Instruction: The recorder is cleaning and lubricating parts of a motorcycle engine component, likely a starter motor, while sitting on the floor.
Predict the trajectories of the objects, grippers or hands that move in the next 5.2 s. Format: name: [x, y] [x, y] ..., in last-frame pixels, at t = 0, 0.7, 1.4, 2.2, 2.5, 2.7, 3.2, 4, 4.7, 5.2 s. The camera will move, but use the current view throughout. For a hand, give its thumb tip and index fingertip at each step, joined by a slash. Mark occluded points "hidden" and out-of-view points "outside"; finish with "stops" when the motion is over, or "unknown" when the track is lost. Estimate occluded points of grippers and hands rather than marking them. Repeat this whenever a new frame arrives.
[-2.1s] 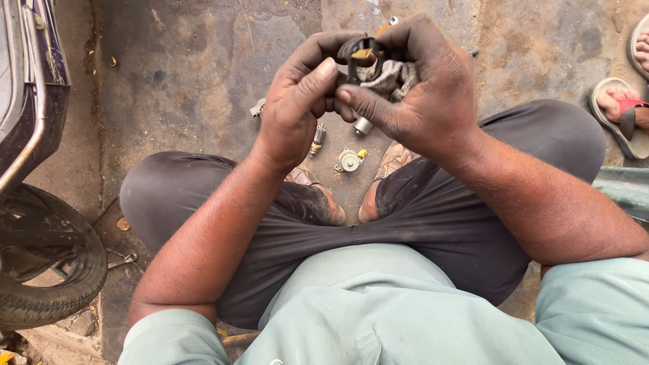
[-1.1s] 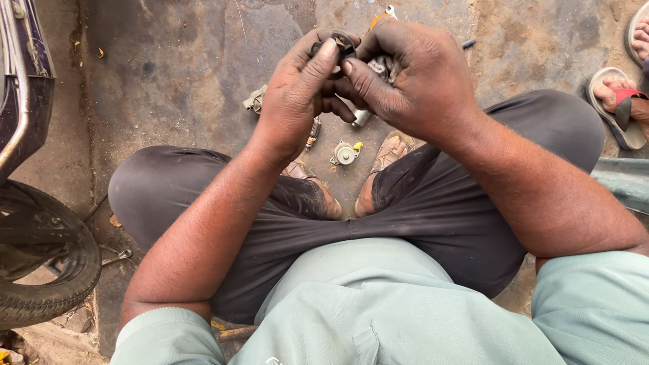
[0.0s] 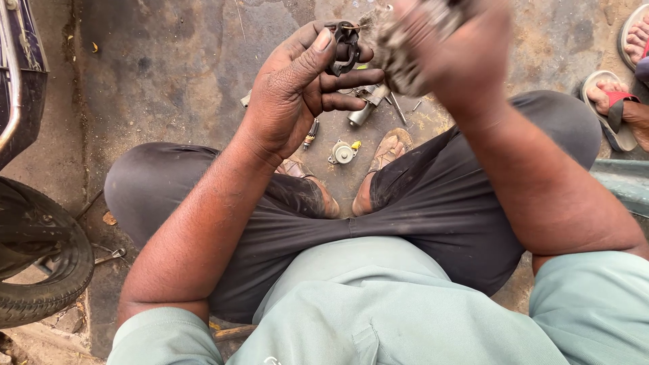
black plastic brush holder ring: [343, 47] [339, 49] [342, 42] [330, 35] [341, 42] [344, 41] [347, 52] [342, 54] [345, 50] [333, 30]
dirty grey cloth rag: [411, 49] [373, 42] [385, 41] [395, 65] [397, 92] [372, 100] [374, 104] [372, 105] [453, 124] outside
small brass terminal strip: [350, 27] hidden hidden hidden hidden [352, 29] [356, 30] hidden hidden [334, 8]
left hand: [322, 37]/[349, 35] [351, 56]/[357, 34] [362, 78]/[347, 38] [357, 56]/[314, 24] [370, 67]/[324, 23] [364, 65]/[333, 19] [327, 30]/[351, 54] [314, 32]/[352, 50] [329, 42]/[352, 46] [320, 23]/[335, 15]
right hand: [419, 15]/[431, 7] [391, 42]/[382, 30] [392, 34]/[387, 22] [432, 11]/[438, 17] [369, 37]/[367, 28] [359, 37]/[366, 32] [368, 35]/[374, 43] [363, 27]/[367, 41] [353, 36]/[361, 20] [464, 250]/[444, 204]

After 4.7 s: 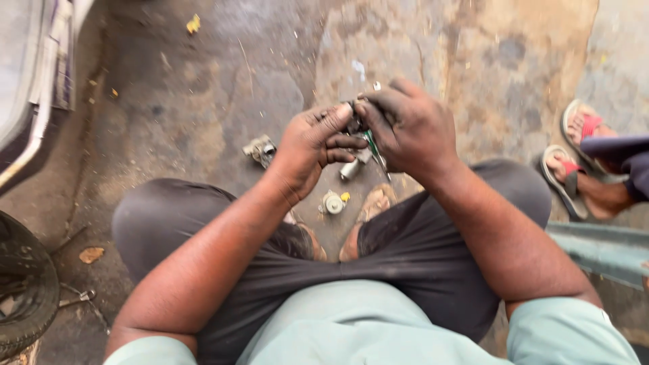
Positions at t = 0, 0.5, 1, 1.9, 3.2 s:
black plastic brush holder ring: [354, 117] [344, 102] [347, 94] [359, 118] [354, 113]
dirty grey cloth rag: [444, 174] [570, 201] [470, 166] [392, 140] [374, 148]
small brass terminal strip: hidden [346, 86] [346, 77] hidden [328, 76]
left hand: [343, 110]/[358, 114] [336, 95]/[345, 91] [335, 89]/[341, 80] [339, 108]/[347, 103] [313, 88]/[317, 92]
right hand: [362, 107]/[368, 97] [459, 263]/[447, 222] unknown

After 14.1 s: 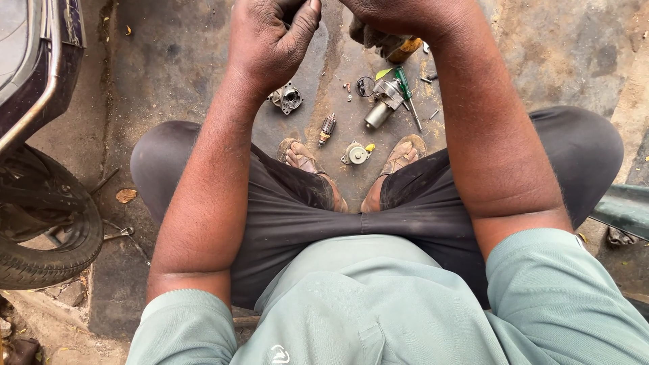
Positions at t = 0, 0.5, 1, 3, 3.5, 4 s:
black plastic brush holder ring: [365, 86] [365, 86] [365, 86] [365, 86] [355, 91] [326, 25]
dirty grey cloth rag: hidden hidden [359, 40] [392, 110] [388, 88] [382, 50]

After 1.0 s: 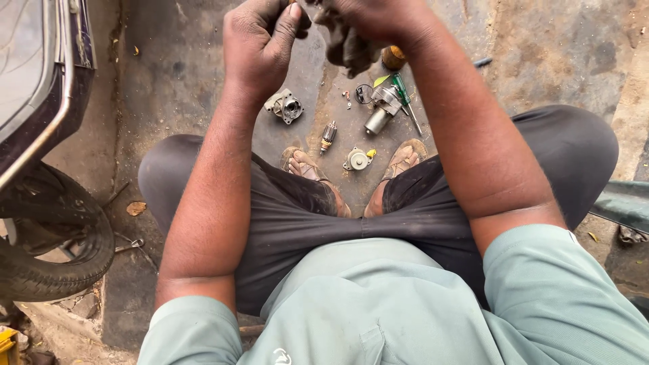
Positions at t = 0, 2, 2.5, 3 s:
black plastic brush holder ring: [364, 93] [364, 93] [354, 94] [318, 33]
dirty grey cloth rag: [352, 46] [392, 111] [386, 91] [376, 54]
right hand: outside/[325, 10] [365, 86]/[377, 83] [366, 99]/[373, 95] [345, 31]/[355, 41]

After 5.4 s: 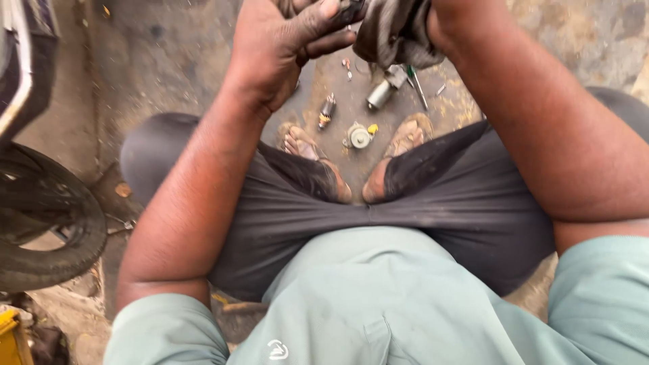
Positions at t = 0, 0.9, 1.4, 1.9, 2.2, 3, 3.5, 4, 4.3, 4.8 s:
black plastic brush holder ring: [350, 12] [301, 2] outside outside outside outside outside [295, 25] hidden hidden
dirty grey cloth rag: [396, 32] outside outside outside outside outside outside outside [333, 15] [302, 14]
left hand: [329, 3]/outside outside outside outside outside outside outside outside [319, 7]/[335, 26] [307, 9]/[323, 7]
right hand: [363, 1]/[363, 27] [319, 9]/outside unknown

